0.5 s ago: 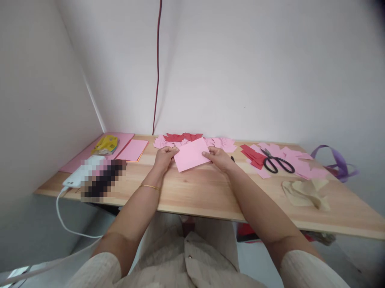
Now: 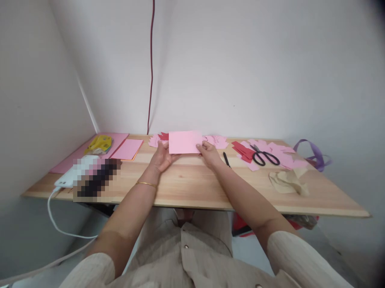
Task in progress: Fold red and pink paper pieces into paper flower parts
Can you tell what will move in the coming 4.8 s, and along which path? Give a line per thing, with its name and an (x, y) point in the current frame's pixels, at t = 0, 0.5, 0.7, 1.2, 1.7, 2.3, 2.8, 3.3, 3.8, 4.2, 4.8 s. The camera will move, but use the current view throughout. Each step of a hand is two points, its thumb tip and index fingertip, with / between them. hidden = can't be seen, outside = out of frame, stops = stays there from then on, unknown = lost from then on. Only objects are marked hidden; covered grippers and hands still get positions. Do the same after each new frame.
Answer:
pink paper sheet: (185, 142) (181, 152) (182, 155) (180, 149) (182, 140) (179, 143) (181, 143) (180, 143) (185, 147) (185, 149) (191, 145)
left hand: (164, 139)/(175, 142) (170, 148)/(174, 146) (172, 150)/(176, 147) (167, 142)/(176, 143) (176, 142)/(181, 142) (182, 149)/(179, 146) (182, 150)/(181, 147) (180, 149)/(180, 147) (185, 151)/(184, 149) (185, 151)/(184, 149) (196, 163)/(194, 163)
right hand: (197, 146)/(201, 150) (199, 149)/(196, 135) (196, 155)/(191, 150) (195, 149)/(199, 154) (195, 147)/(199, 151) (190, 153)/(193, 157) (191, 154)/(196, 159) (191, 156)/(197, 160) (192, 150)/(195, 153) (192, 150)/(195, 154) (196, 145)/(199, 151)

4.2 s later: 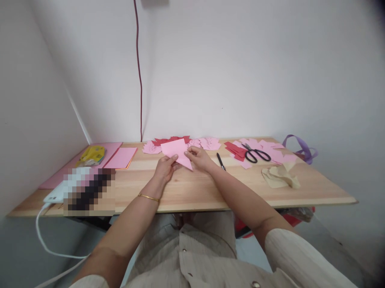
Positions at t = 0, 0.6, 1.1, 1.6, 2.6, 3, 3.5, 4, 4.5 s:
left hand: (178, 155)/(178, 153) (190, 165)/(188, 166) (194, 167)/(190, 165) (175, 152)/(170, 157) (188, 162)/(186, 161) (169, 152)/(166, 154) (180, 155)/(176, 152) (179, 156)/(177, 154) (181, 157)/(178, 157)

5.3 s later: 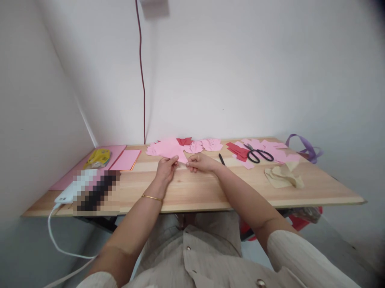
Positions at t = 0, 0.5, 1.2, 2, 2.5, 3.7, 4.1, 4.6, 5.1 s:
pink paper sheet: (171, 150) (176, 151) (183, 156) (185, 158) (184, 156) (181, 169) (181, 167) (185, 172) (182, 148)
left hand: (179, 157)/(175, 159) (176, 155)/(173, 158) (178, 156)/(175, 157) (180, 160)/(177, 158) (179, 160)/(177, 157) (179, 162)/(176, 161) (179, 160)/(175, 160) (182, 165)/(181, 165) (175, 153)/(175, 155)
right hand: (186, 165)/(190, 169) (185, 166)/(185, 166) (188, 158)/(190, 157) (192, 157)/(195, 156) (191, 155)/(195, 157) (196, 162)/(200, 164) (195, 159)/(197, 160) (192, 161)/(190, 163) (194, 148)/(194, 151)

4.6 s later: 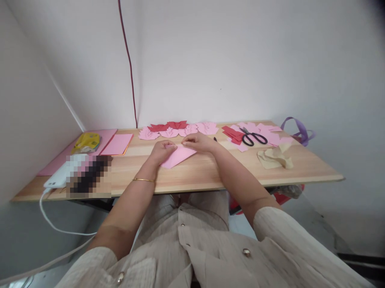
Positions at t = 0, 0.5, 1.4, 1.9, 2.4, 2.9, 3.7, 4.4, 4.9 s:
pink paper sheet: (179, 155) (175, 130) (175, 130) (176, 131) (170, 135) (174, 140) (178, 141) (180, 145) (181, 146)
left hand: (176, 148)/(174, 148) (168, 135)/(169, 138) (178, 141)/(177, 144) (157, 134)/(154, 138) (172, 140)/(167, 138) (171, 140)/(169, 139) (169, 142)/(167, 141) stops
right hand: (185, 144)/(184, 146) (187, 130)/(188, 134) (187, 132)/(187, 136) (187, 132)/(187, 136) (180, 137)/(182, 140) (180, 138)/(184, 140) (183, 141)/(183, 137) stops

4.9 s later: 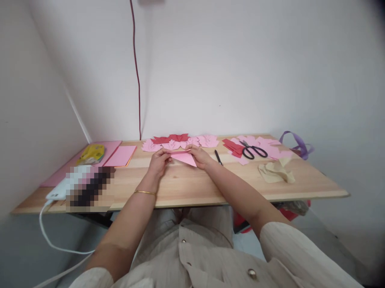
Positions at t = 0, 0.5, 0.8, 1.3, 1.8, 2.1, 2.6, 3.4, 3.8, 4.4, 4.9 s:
pink paper sheet: (183, 158) (184, 155) (182, 156) (182, 161) (182, 164) (183, 165) (185, 162) (183, 159) (182, 151) stops
left hand: (172, 154)/(170, 152) (170, 154)/(171, 152) (169, 154)/(169, 151) (176, 156)/(172, 154) (180, 158)/(179, 159) (180, 159)/(177, 161) (178, 157)/(173, 160) (177, 154)/(174, 154) (177, 152)/(178, 153) (179, 154)/(176, 155) (184, 159)/(181, 158)
right hand: (186, 152)/(188, 149) (187, 151)/(189, 149) (188, 152)/(188, 150) (187, 157)/(184, 150) (184, 158)/(183, 156) (184, 156)/(187, 159) (188, 153)/(192, 157) (187, 149)/(190, 154) (188, 146)/(191, 150) (184, 154)/(183, 149) (187, 144)/(192, 152)

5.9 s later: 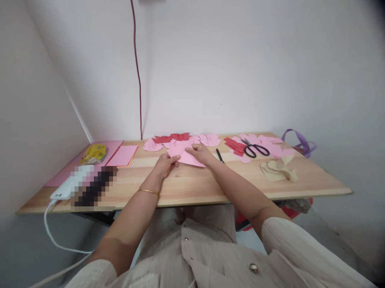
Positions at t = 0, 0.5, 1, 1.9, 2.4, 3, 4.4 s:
pink paper sheet: (185, 154) (179, 152) (178, 165) (178, 162) (179, 162) (179, 162) (186, 167)
left hand: (182, 157)/(180, 155) (173, 150)/(171, 150) (182, 162)/(180, 161) (179, 156)/(175, 155) (179, 157)/(176, 158) (179, 157)/(175, 156) (190, 176)/(189, 171)
right hand: (186, 149)/(193, 154) (188, 153)/(194, 155) (187, 164)/(193, 164) (196, 157)/(197, 158) (197, 159)/(197, 159) (198, 157)/(197, 159) (185, 160)/(186, 161)

